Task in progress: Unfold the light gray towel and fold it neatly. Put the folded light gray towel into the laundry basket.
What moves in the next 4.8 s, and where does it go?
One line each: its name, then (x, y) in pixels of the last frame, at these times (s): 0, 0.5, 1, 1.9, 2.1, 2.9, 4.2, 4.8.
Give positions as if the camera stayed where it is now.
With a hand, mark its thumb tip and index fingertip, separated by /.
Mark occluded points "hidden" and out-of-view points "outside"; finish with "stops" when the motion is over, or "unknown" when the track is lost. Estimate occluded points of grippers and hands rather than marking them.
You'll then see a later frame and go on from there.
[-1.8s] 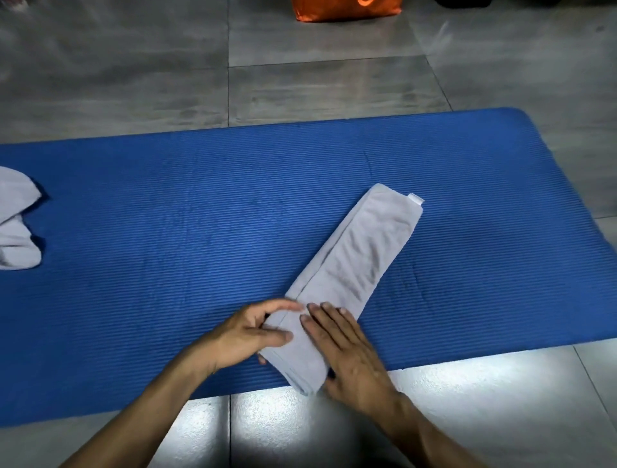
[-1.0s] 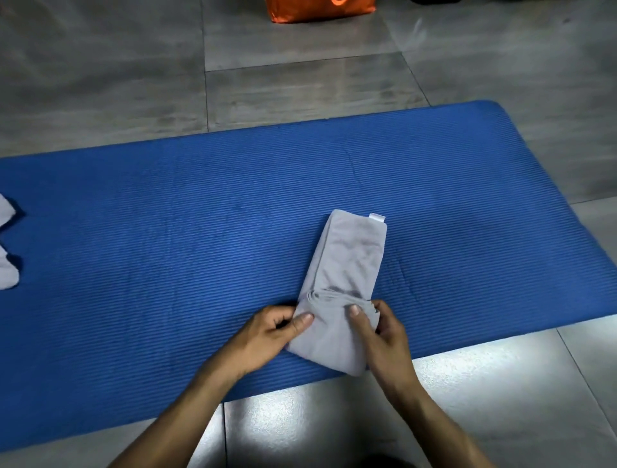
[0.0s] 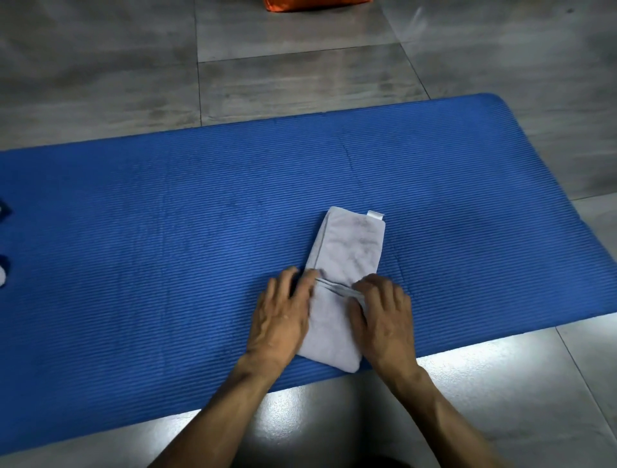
light gray towel with logo: (340, 286) (340, 285) (338, 284) (345, 273) (346, 271) (302, 297) outside hidden
left hand: (306, 298)/(311, 280) (316, 286)/(327, 274) (287, 299)/(319, 273) (329, 257)/(323, 267) (329, 251)/(321, 265) (286, 266)/(277, 276) unknown
right hand: (352, 299)/(357, 287) (339, 376)/(340, 311) (348, 357)/(339, 312) (363, 258)/(372, 250) (358, 254)/(378, 235) (305, 305)/(312, 267) unknown

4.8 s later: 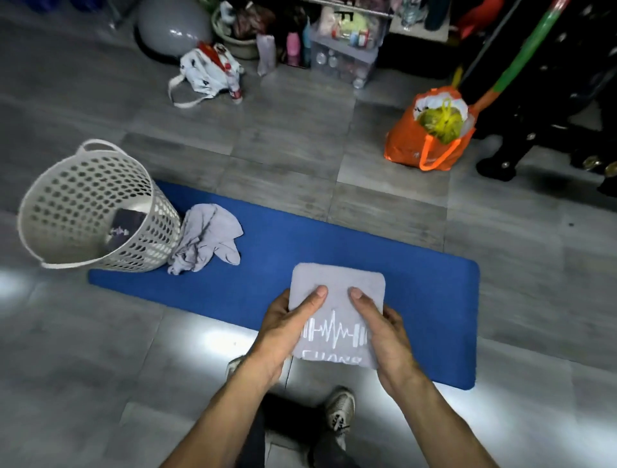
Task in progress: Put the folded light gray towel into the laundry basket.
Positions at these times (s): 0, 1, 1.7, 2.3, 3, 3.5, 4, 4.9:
light gray towel with logo: (336, 314) outside outside (64, 217) (141, 251) (150, 257) (137, 244) (137, 244)
left hand: (325, 293)/(325, 291) outside outside (54, 200)/(61, 208) (123, 252)/(128, 249) (117, 259)/(128, 248) (101, 237)/(105, 222) (2, 199)/(3, 167)
right hand: (351, 295)/(345, 298) outside outside (58, 199)/(78, 202) (148, 241)/(161, 243) (156, 247)/(167, 246) (121, 234)/(137, 227) (46, 210)/(55, 190)

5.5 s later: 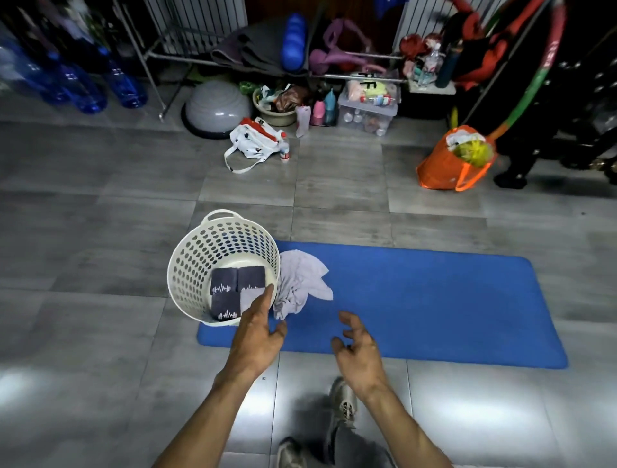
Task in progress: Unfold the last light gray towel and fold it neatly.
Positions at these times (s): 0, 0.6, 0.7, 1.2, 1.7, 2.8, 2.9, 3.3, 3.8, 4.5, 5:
light gray towel with logo: (301, 281) (301, 281) (301, 281) (301, 281) (301, 281) (301, 281) (302, 285) (348, 298) (371, 301) (393, 303) (433, 296)
left hand: (284, 323)/(271, 285) (417, 366)/(393, 323) (445, 372)/(419, 329) (442, 300)/(420, 271) (409, 271)/(394, 251) (332, 310)/(326, 302) (332, 310)/(327, 302) (395, 299)/(397, 291) (402, 319)/(405, 307) (424, 306)/(427, 304) (406, 295)/(404, 291)
right hand: (336, 343)/(339, 316) (485, 389)/(482, 357) (518, 391)/(512, 359) (495, 304)/(489, 282) (440, 274)/(435, 259) (391, 315)/(376, 306) (394, 317)/(379, 307) (400, 310)/(396, 290) (436, 301)/(439, 304) (418, 314)/(417, 310) (479, 275)/(475, 273)

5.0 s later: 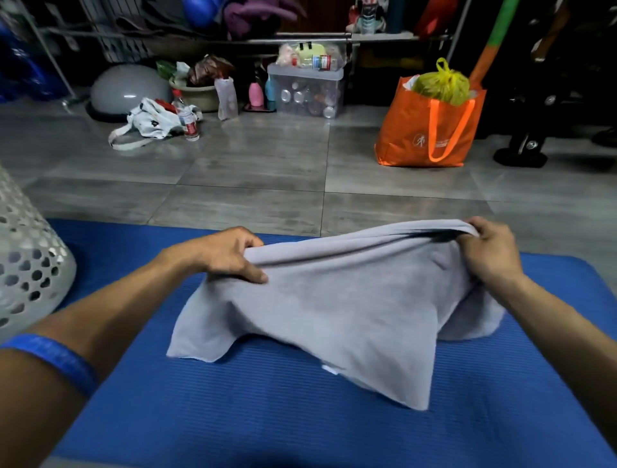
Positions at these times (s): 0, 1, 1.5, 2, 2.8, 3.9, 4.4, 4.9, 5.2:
light gray towel with logo: (352, 294) (334, 312) (329, 325) (324, 202) (333, 322) (355, 337) (363, 345) (376, 337) (375, 337)
left hand: (264, 281)/(262, 272) (226, 299)/(205, 298) (184, 268)/(173, 263) (163, 210)/(163, 207) (305, 329)/(309, 321) (409, 403)/(409, 402) (442, 391)/(447, 372) (447, 363)/(455, 338) (450, 355)/(456, 336)
right hand: (463, 234)/(452, 231) (448, 282)/(452, 288) (494, 280)/(500, 284) (501, 218)/(492, 215) (483, 387)/(477, 375) (611, 452)/(605, 441) (564, 367)/(556, 361) (544, 320)/(534, 321) (548, 311)/(537, 315)

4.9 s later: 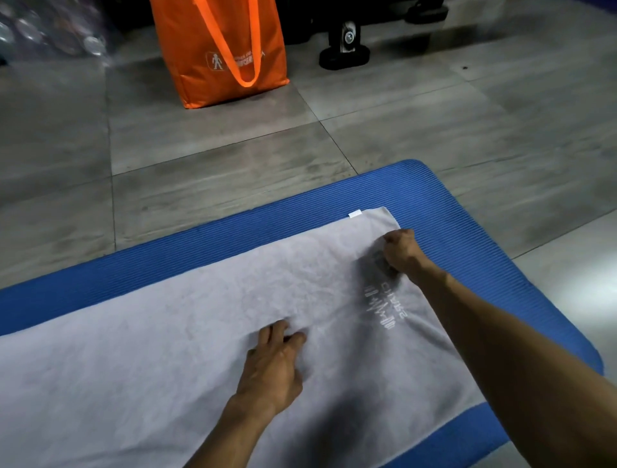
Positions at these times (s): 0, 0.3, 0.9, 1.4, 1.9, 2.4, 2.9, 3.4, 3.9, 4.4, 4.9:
light gray towel with logo: (227, 357) (225, 358) (240, 356) (240, 356) (240, 356) (162, 394) (164, 400) (171, 404) (156, 411) (149, 412) (157, 406)
left hand: (303, 361)/(308, 321) (304, 350)/(307, 318) (326, 407)/(335, 364) (247, 421)/(270, 375) outside outside outside outside outside outside outside
right hand: (392, 249)/(384, 253) (392, 239)/(386, 245) (419, 346)/(429, 316) (333, 378)/(339, 349) outside/(18, 452) outside outside outside outside outside outside

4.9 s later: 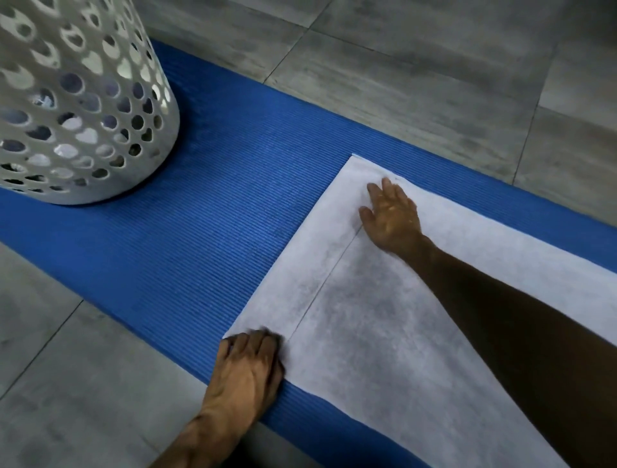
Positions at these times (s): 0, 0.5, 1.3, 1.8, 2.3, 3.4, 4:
light gray towel with logo: (434, 328) (435, 318) (487, 359) (470, 356) (466, 351) (479, 347) (435, 330)
left hand: (280, 364)/(276, 352) (269, 311)/(257, 316) (344, 420)/(361, 395) (346, 434)/(364, 406) (342, 413)/(366, 352) (349, 384)/(353, 358) (274, 340)/(269, 341)
right hand: (361, 207)/(371, 185) (298, 209)/(322, 212) (413, 240)/(414, 241) (431, 190)/(428, 174) (407, 180)/(411, 180) (421, 201)/(423, 190) (381, 156)/(386, 155)

